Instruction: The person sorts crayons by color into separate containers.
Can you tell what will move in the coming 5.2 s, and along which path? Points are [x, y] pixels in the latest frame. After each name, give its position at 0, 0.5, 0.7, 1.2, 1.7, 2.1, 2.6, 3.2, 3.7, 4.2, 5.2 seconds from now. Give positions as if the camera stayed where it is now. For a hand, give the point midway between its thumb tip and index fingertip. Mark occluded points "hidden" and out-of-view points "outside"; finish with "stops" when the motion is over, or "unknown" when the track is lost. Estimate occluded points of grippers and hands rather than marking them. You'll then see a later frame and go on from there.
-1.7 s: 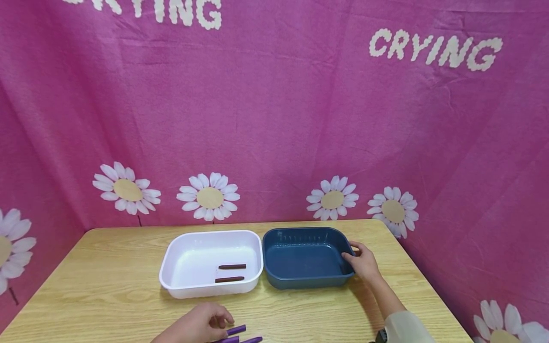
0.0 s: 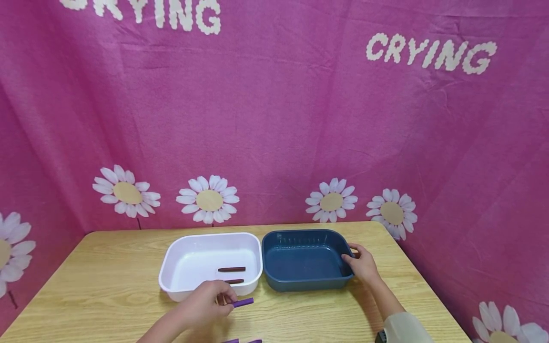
purple crayon: [241, 303] [253, 289] [257, 285] [262, 276] [268, 270] [275, 265] [285, 260] [294, 261] [292, 278] stops
left hand: [240, 301] [251, 287] [255, 284] [259, 275] [266, 268] [273, 263] [283, 259] [292, 260] [294, 261] [293, 259] [280, 257]

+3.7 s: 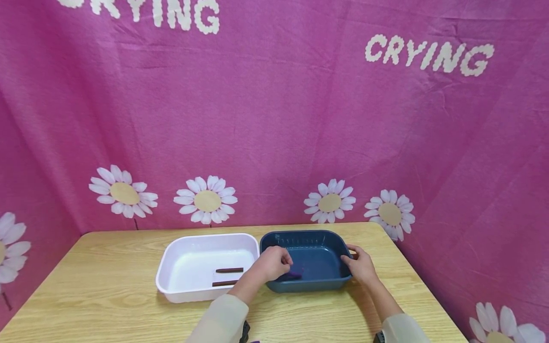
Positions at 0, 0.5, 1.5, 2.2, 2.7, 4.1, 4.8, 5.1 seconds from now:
left hand: [293, 262] [292, 260] [278, 258] [269, 265] [256, 274] [232, 312] [227, 333] [228, 336]

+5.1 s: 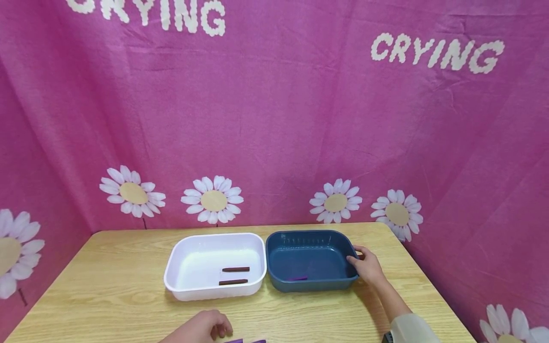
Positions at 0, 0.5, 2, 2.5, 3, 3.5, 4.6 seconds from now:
purple crayon: [234, 341] [235, 341] [249, 300] [260, 290] [266, 278] [273, 271] [289, 261]
left hand: [234, 334] [235, 339] [250, 298] [261, 287] [267, 276] [274, 270] [290, 260]

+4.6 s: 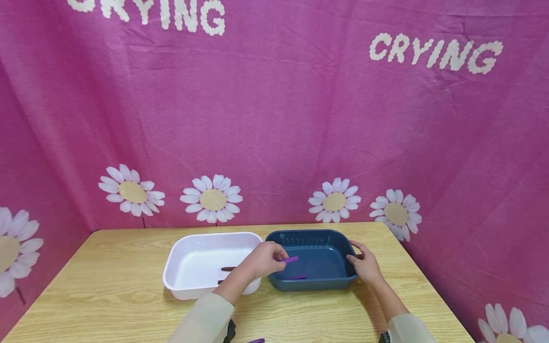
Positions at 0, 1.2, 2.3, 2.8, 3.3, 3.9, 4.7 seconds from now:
purple crayon: [287, 260] [298, 262] [297, 269] stops
left hand: [289, 260] [300, 261] [304, 260] [299, 258] [291, 265] [270, 284] [241, 323]

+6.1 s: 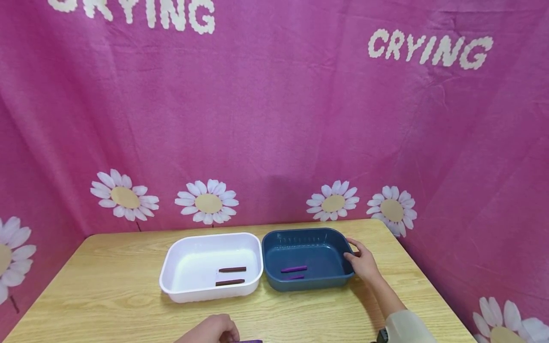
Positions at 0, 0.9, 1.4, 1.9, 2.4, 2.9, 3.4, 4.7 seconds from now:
purple crayon: [250, 341] [256, 300] [267, 287] [280, 273] [291, 267] [295, 267] [297, 268] hidden
left hand: [242, 339] [251, 298] [262, 284] [274, 271] [285, 265] [289, 263] [294, 265] [296, 264]

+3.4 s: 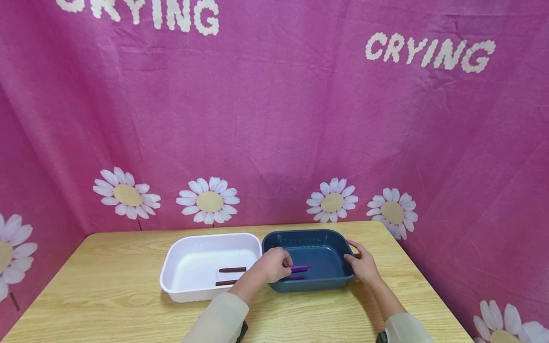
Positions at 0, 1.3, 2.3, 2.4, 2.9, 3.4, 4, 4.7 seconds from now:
left hand: [294, 265] [297, 264] [289, 266] [288, 268] [281, 278] [270, 293] [255, 330] outside

